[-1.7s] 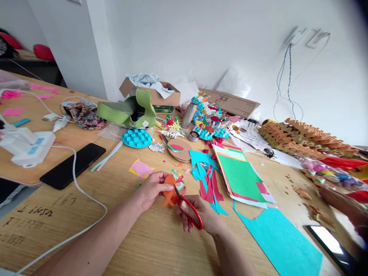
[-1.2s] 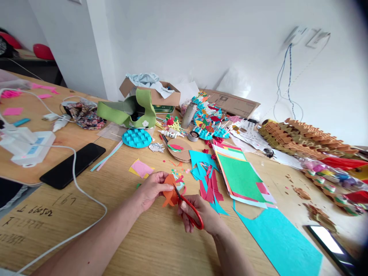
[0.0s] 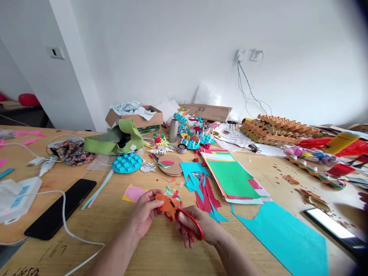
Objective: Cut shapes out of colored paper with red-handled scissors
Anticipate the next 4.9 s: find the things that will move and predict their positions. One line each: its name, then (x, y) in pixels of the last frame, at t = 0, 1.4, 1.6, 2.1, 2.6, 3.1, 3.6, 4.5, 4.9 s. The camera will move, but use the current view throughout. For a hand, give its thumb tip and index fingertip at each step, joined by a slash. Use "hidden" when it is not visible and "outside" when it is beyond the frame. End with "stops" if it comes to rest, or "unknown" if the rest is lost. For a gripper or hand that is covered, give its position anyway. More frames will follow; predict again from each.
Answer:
orange paper cutout: (167, 205) (172, 205) (172, 203) (173, 204) stops
left hand: (166, 202)/(161, 193) (169, 201)/(166, 200) (168, 200)/(164, 200) (171, 203)/(167, 204) (171, 202)/(169, 207) stops

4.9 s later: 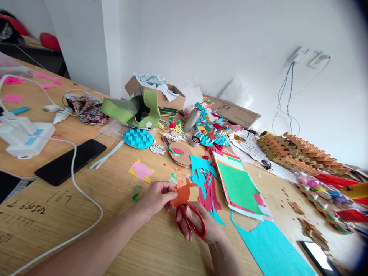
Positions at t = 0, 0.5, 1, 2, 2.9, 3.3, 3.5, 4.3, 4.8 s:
orange paper cutout: (182, 195) (182, 194) (182, 193) (182, 193) (182, 193) (179, 196) (178, 196) (176, 190) (173, 193)
left hand: (181, 194)/(175, 197) (181, 194)/(175, 198) (183, 193)/(176, 199) (182, 193)/(176, 198) (180, 194)/(175, 197) (175, 190)/(173, 190) (176, 189)/(172, 190) (176, 189)/(177, 188) (174, 190)/(174, 191)

